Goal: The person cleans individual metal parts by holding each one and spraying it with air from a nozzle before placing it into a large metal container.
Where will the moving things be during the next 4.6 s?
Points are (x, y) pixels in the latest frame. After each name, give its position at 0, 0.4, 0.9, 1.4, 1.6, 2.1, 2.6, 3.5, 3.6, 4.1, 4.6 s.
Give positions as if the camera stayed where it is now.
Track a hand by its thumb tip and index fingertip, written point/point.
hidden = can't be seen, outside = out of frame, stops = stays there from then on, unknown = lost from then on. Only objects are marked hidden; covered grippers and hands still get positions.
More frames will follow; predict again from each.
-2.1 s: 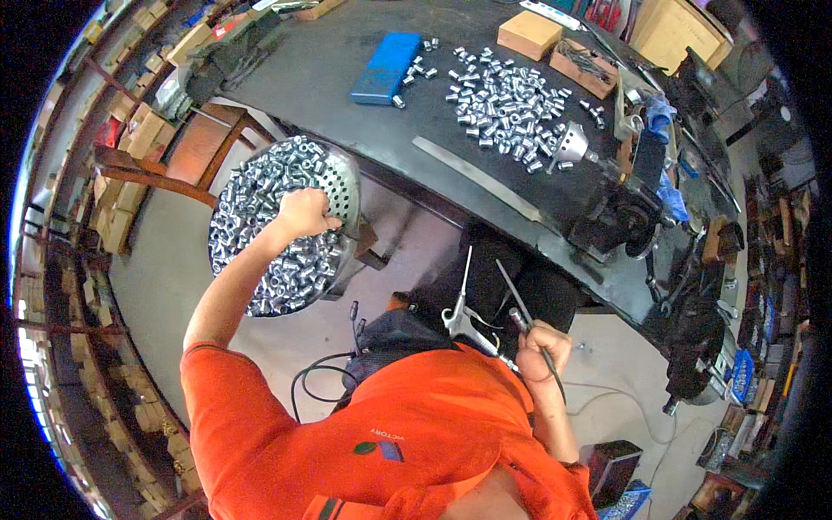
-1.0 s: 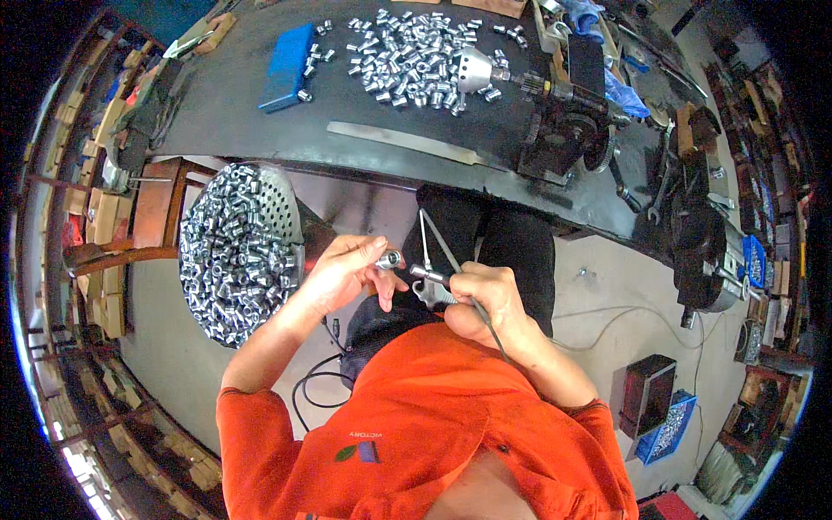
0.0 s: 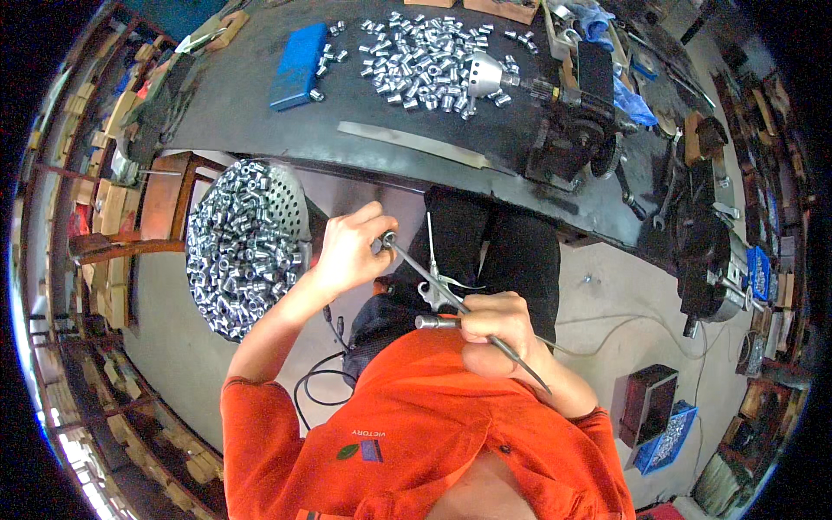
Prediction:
thin metal file: (467, 312) (470, 296) (454, 297) (478, 302) (484, 295) (480, 296) (489, 299) (463, 283) (463, 287) (468, 288) (469, 277)
cylindrical steel plug gauge: (437, 322) (435, 299) (419, 304) (455, 314) (458, 298) (458, 299) (464, 298) (430, 281) (434, 281) (438, 279) (443, 271)
small chrome socket: (387, 240) (383, 233) (374, 229) (405, 104) (389, 39) hidden hidden hidden hidden hidden hidden
small chrome socket: hidden hidden hidden hidden hidden hidden (276, 180) (408, 274) (415, 276) (422, 272) (430, 264)
left hand: (387, 245)/(391, 229) (384, 241)/(387, 224) (380, 235)/(382, 219) (414, 113)/(408, 103) (402, 51)/(394, 39) (263, 190)/(265, 180) (277, 186)/(266, 183) (404, 256)/(411, 273) (411, 267)/(416, 267) (416, 264)/(421, 267) (426, 248)/(430, 261)
right hand: (461, 353)/(490, 336) (460, 329)/(486, 318) (445, 329)/(465, 317) (472, 327)/(491, 324) (477, 323)/(497, 322) (475, 316)/(498, 314) (477, 325)/(500, 318) (450, 316)/(463, 306) (450, 313)/(460, 304) (452, 309)/(461, 301) (453, 300)/(461, 294)

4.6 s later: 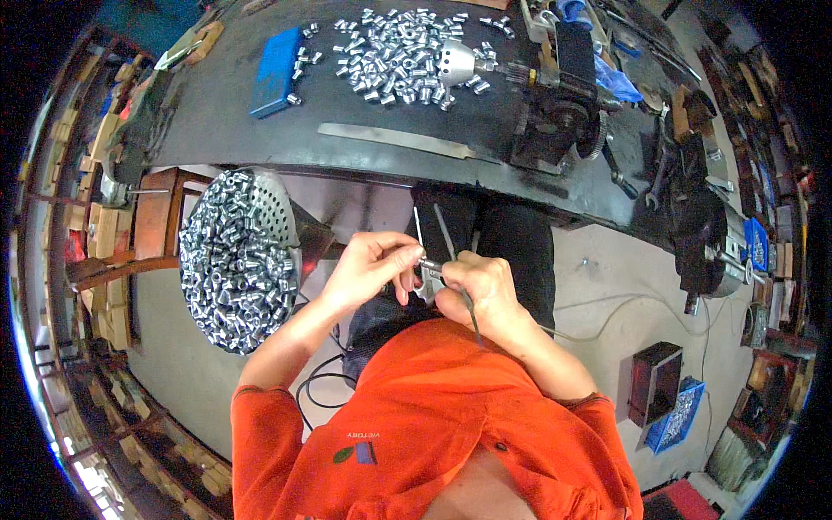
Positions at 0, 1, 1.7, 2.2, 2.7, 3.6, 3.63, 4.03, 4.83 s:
thin metal file: (459, 270) (473, 299) (486, 254) (483, 244) (490, 249) (473, 258) (477, 266) (464, 273) (478, 264)
cylindrical steel plug gauge: (432, 266) (443, 308) (453, 249) (455, 232) (459, 240) (455, 255) (448, 259) (423, 262) (445, 256)
small chrome socket: (419, 260) (376, 228) (409, 159) hidden hidden hidden hidden hidden hidden
small chrome socket: hidden hidden hidden hidden hidden (272, 193) (299, 200) (378, 244) (388, 236)
left hand: (413, 245)/(419, 257) (377, 233)/(379, 215) (409, 160)/(410, 145) (418, 163)/(434, 147) (396, 168)/(411, 158) (281, 207)/(283, 192) (292, 208)/(297, 191) (376, 259)/(385, 239) (392, 246)/(397, 231)
right hand: (445, 295)/(452, 288) (467, 338)/(497, 322) (475, 276)/(495, 279) (467, 262)/(485, 263) (472, 259)/(491, 269) (474, 280)/(490, 286) (470, 283)/(488, 287) (444, 295)/(463, 289) (459, 287)/(481, 283)

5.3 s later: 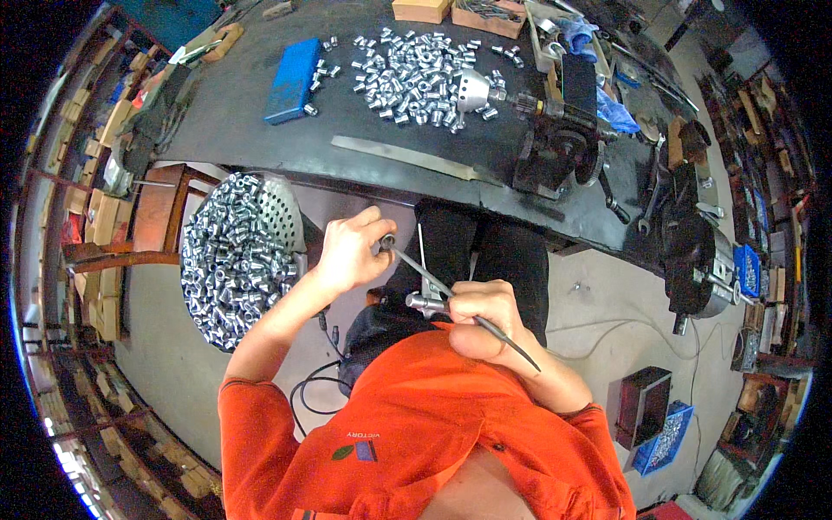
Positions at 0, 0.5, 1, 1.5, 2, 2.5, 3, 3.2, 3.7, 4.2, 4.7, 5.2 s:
thin metal file: (464, 303) (481, 265) (482, 258) (485, 269) (470, 263) (473, 270) (459, 282) (463, 289) (455, 292) (445, 285) (480, 293) (453, 306)
cylindrical steel plug gauge: (428, 304) (451, 265) (456, 249) (457, 254) (452, 261) (452, 267) (427, 276) (426, 280) (414, 278) (418, 279) (450, 289) (409, 299)
small chrome socket: (385, 243) (415, 185) hidden hidden hidden hidden hidden hidden hidden hidden hidden hidden
small chrome socket: hidden hidden hidden hidden hidden hidden (340, 260) (380, 275) (386, 268) (397, 271) (370, 249) (387, 259)
left hand: (388, 251)/(392, 231) (415, 189)/(418, 171) (434, 203)/(439, 210) (443, 258)/(452, 255) (238, 244)/(241, 236) (256, 231)/(258, 224) (339, 272)/(348, 248) (363, 279)/(388, 262) (371, 255)/(394, 268) (404, 282)/(408, 273) (378, 252)/(379, 237) (388, 268)/(390, 247)
right hand: (450, 337)/(478, 322) (467, 295)/(487, 294) (458, 278)/(486, 278) (468, 279)/(482, 281) (469, 282)/(481, 286) (465, 288)/(478, 290) (445, 303)/(467, 298) (448, 309)/(468, 304) (438, 314)/(454, 302) (431, 304)/(442, 299) (468, 320)/(490, 313) (436, 330)/(462, 320)

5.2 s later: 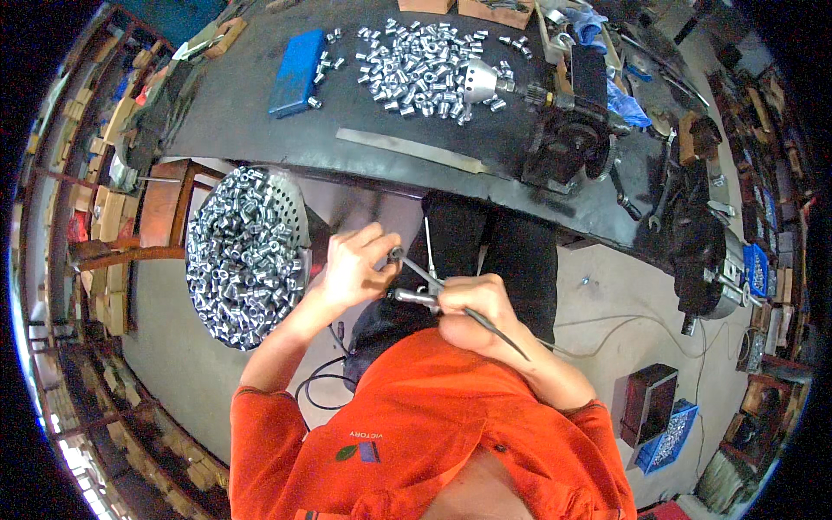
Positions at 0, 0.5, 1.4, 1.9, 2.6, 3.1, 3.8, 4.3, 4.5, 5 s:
thin metal file: (460, 304) (498, 269) (492, 276) (479, 291) (455, 290) (464, 321) (455, 303) (487, 289) (485, 286) (479, 291)
cylindrical steel plug gauge: (415, 296) (468, 266) (469, 273) (437, 281) (425, 281) (431, 330) (405, 282) (458, 285) (458, 288) (452, 292)
small chrome socket: (393, 255) (412, 104) hidden hidden hidden hidden hidden hidden hidden hidden
small chrome socket: hidden hidden (281, 219) (396, 274) (403, 272) (380, 250) (416, 257) (375, 59) hidden hidden
left hand: (394, 264)/(396, 242) (415, 110)/(411, 93) (284, 228)/(280, 215) (375, 266)/(408, 265) (407, 281)/(412, 269) (380, 258)/(385, 235) (417, 264)/(418, 245) (389, 70)/(381, 56) (312, 143)/(317, 132) (282, 226)/(279, 225)
right hand: (442, 328)/(469, 318) (492, 291)/(510, 296) (482, 301)/(500, 298) (461, 315)/(485, 306) (442, 316)/(458, 306) (460, 360)/(487, 343) (433, 309)/(448, 302) (476, 311)/(496, 309) (478, 311)/(500, 308) (469, 317)/(489, 313)

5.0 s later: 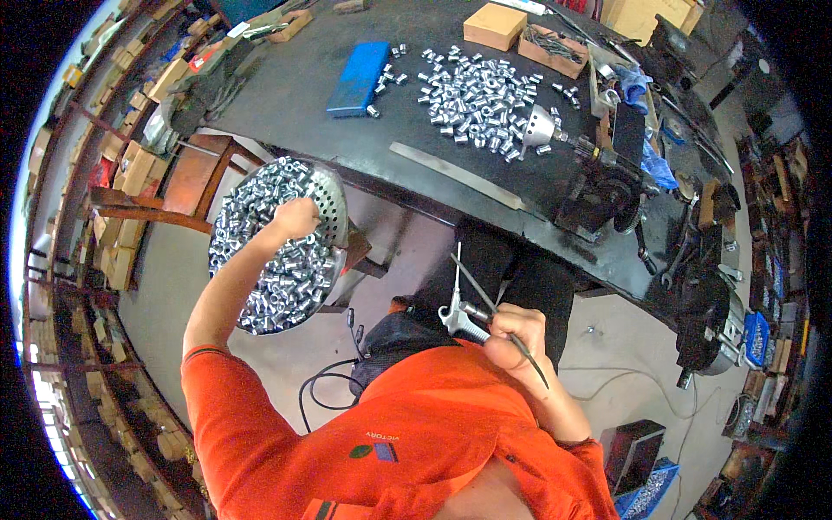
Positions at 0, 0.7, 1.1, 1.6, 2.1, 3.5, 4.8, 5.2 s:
thin metal file: (502, 317) (496, 316) (484, 311) (484, 304) (521, 309) (527, 307) (513, 312) (500, 316)
cylindrical steel plug gauge: (477, 315) (468, 309) (451, 298) (457, 294) (494, 294) (508, 301) (490, 304) (470, 307)
small chrome socket: hidden (364, 237) (424, 284) (441, 286) (417, 255) (446, 89) hidden hidden
small chrome socket: hidden hidden hidden hidden hidden hidden (344, 211) (413, 265)
left hand: (316, 223)/(313, 221) (357, 244)/(366, 232) (423, 295)/(436, 279) (444, 282)/(449, 285) (425, 261)/(432, 249) (454, 103)/(450, 79) (341, 203)/(350, 203) (412, 245)/(412, 254)
right hand: (489, 340)/(508, 339) (481, 340)/(500, 336) (466, 334)/(481, 328) (465, 323)/(477, 318) (503, 321)/(520, 328) (514, 324)/(532, 331) (500, 332)/(518, 333) (480, 338)/(505, 335)

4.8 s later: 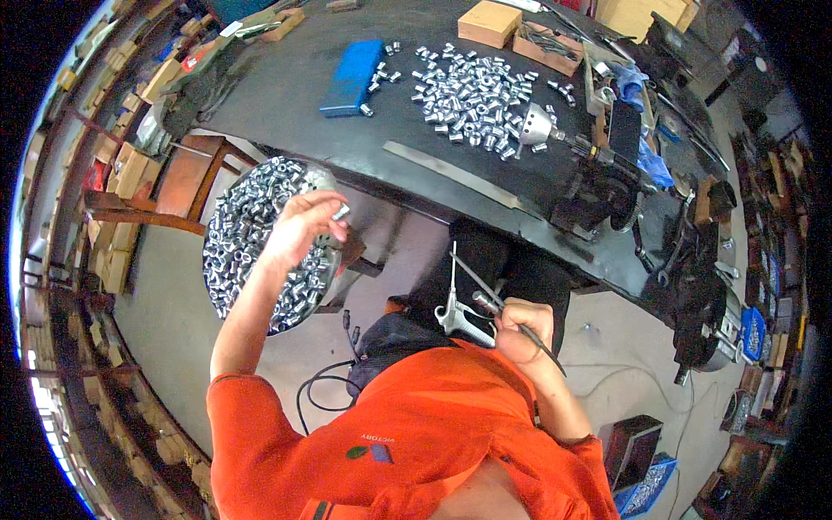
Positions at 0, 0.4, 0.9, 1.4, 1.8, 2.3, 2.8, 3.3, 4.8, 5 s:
thin metal file: (511, 312) (498, 316) (479, 303) (480, 302) (486, 327) (469, 315) (511, 309) (508, 313) (479, 302) (481, 303)
cylindrical steel plug gauge: (487, 304) (467, 307) (445, 287) (454, 289) (456, 328) (425, 292) (485, 300) (484, 308) (452, 293) (456, 292)
small chrome socket: (339, 212) (410, 266) (424, 273) (438, 278) (406, 249) (432, 269) (445, 84) hidden hidden hidden
small chrome socket: hidden hidden hidden hidden hidden hidden hidden (304, 219) (433, 284) (440, 284)
left hand: (336, 204)/(345, 203) (409, 245)/(408, 254) (428, 257)/(426, 265) (440, 288)/(447, 274) (407, 255)/(413, 239) (427, 278)/(438, 260) (458, 94)/(455, 81) (305, 229)/(299, 218) (435, 293)/(441, 273) (441, 295)/(446, 272)
right hand: (498, 332)/(516, 333) (478, 338)/(503, 335) (461, 323)/(475, 317) (463, 322)/(474, 317) (475, 362)/(503, 352) (447, 327)/(465, 320) (498, 331)/(516, 333) (498, 330)/(517, 334) (461, 323)/(470, 317) (467, 321)/(474, 317)

